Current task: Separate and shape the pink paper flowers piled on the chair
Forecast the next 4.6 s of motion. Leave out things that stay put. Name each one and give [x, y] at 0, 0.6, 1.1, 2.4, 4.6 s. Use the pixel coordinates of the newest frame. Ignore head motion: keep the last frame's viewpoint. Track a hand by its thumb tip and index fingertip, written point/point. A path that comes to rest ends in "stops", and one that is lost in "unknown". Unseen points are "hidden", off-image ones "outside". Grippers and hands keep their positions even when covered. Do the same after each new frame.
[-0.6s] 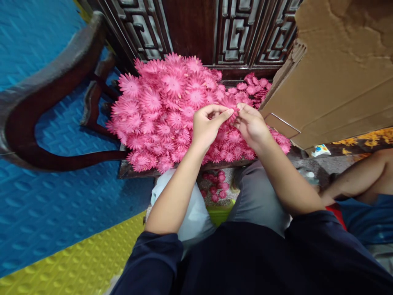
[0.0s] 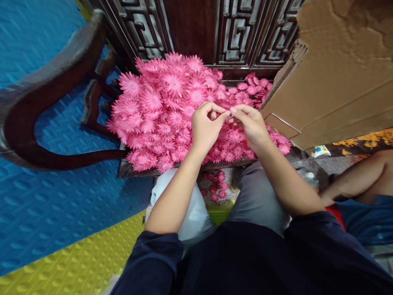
pink paper flower: [230, 111] [196, 94] [207, 102] [196, 100] hidden
left hand: [228, 112]/[225, 116] [199, 94]/[195, 101] [215, 104]/[212, 104] [200, 101]/[198, 97] [231, 117]/[230, 120]
right hand: [230, 109]/[232, 114] [246, 100]/[242, 107] [233, 111]/[232, 113] [233, 110]/[232, 113] unknown

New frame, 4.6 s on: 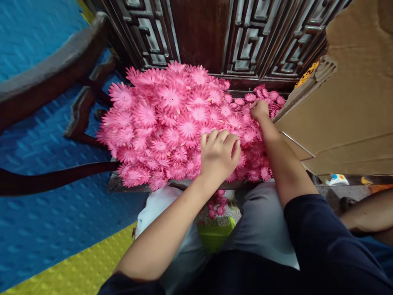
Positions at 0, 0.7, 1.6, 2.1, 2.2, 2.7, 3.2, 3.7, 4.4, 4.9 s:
pink paper flower: hidden [236, 130] [237, 131] [228, 130] [228, 131] [230, 129] [237, 128] [232, 134] [234, 134] [235, 133]
left hand: [238, 142]/[236, 143] [235, 139]/[233, 127] [235, 136]/[233, 132] [226, 131]/[222, 133] [224, 131]/[223, 135] [221, 129]/[220, 139] [230, 131]/[229, 134] [229, 135]/[230, 139] [234, 134]/[230, 139] [233, 132]/[233, 135]

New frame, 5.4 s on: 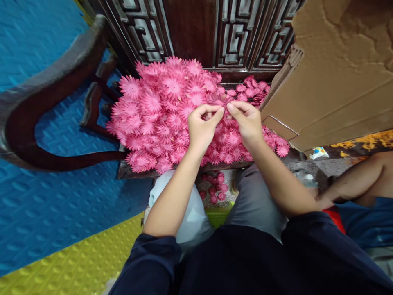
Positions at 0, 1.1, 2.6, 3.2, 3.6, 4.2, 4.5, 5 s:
right hand: [228, 106]/[226, 106] [226, 106]/[223, 110] [223, 109]/[225, 107] [222, 112]/[223, 108] [222, 113]/[223, 109] [224, 111]/[224, 109] [225, 112]/[226, 109] [227, 109]/[227, 106]

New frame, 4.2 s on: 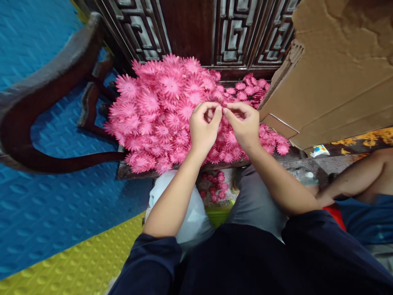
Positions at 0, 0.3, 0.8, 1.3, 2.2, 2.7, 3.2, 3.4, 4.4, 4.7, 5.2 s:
left hand: [221, 107]/[221, 109] [219, 110]/[223, 111] [219, 110]/[221, 109] [221, 107]/[224, 106] [224, 107]/[224, 112] [223, 107]/[220, 107] [225, 106]/[222, 104] [225, 107]/[225, 105] [215, 109]/[217, 111] [213, 107]/[213, 114] [212, 107]/[212, 117]
right hand: [223, 110]/[223, 108] [224, 110]/[225, 107] [226, 107]/[226, 105] [231, 102]/[227, 102] [224, 107]/[221, 106] [226, 106]/[222, 106] [228, 105]/[226, 105] [229, 105]/[226, 105] [224, 107]/[224, 109] [224, 107]/[223, 110] [227, 107]/[225, 114]

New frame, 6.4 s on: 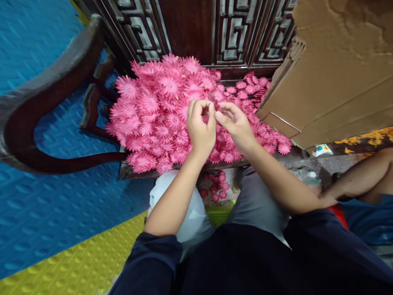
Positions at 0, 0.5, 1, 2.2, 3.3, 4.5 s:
pink paper flower: [216, 107] [215, 107] [218, 108] [225, 111] [213, 107] [220, 111]
right hand: [218, 111]/[217, 108] [226, 104]/[221, 108] [221, 108]/[219, 109] [232, 103]/[228, 114] [219, 108]/[221, 116] [220, 114]/[224, 118]

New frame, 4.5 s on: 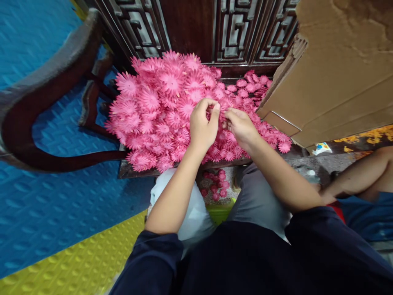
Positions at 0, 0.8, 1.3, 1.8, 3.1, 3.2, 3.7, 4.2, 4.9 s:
left hand: [218, 104]/[219, 109] [231, 116]/[225, 109] [219, 112]/[220, 108] [216, 111]/[219, 110] [208, 97]/[209, 103] [209, 98]/[211, 103] [231, 105]/[223, 103] [224, 114]/[226, 112] [220, 107]/[218, 110]
right hand: [221, 112]/[226, 116] [224, 103]/[229, 112] [218, 109]/[225, 114] [217, 111]/[226, 114] [227, 117]/[230, 118] [225, 116]/[230, 117] [228, 109]/[232, 113] [227, 110]/[230, 113] [221, 104]/[229, 114]

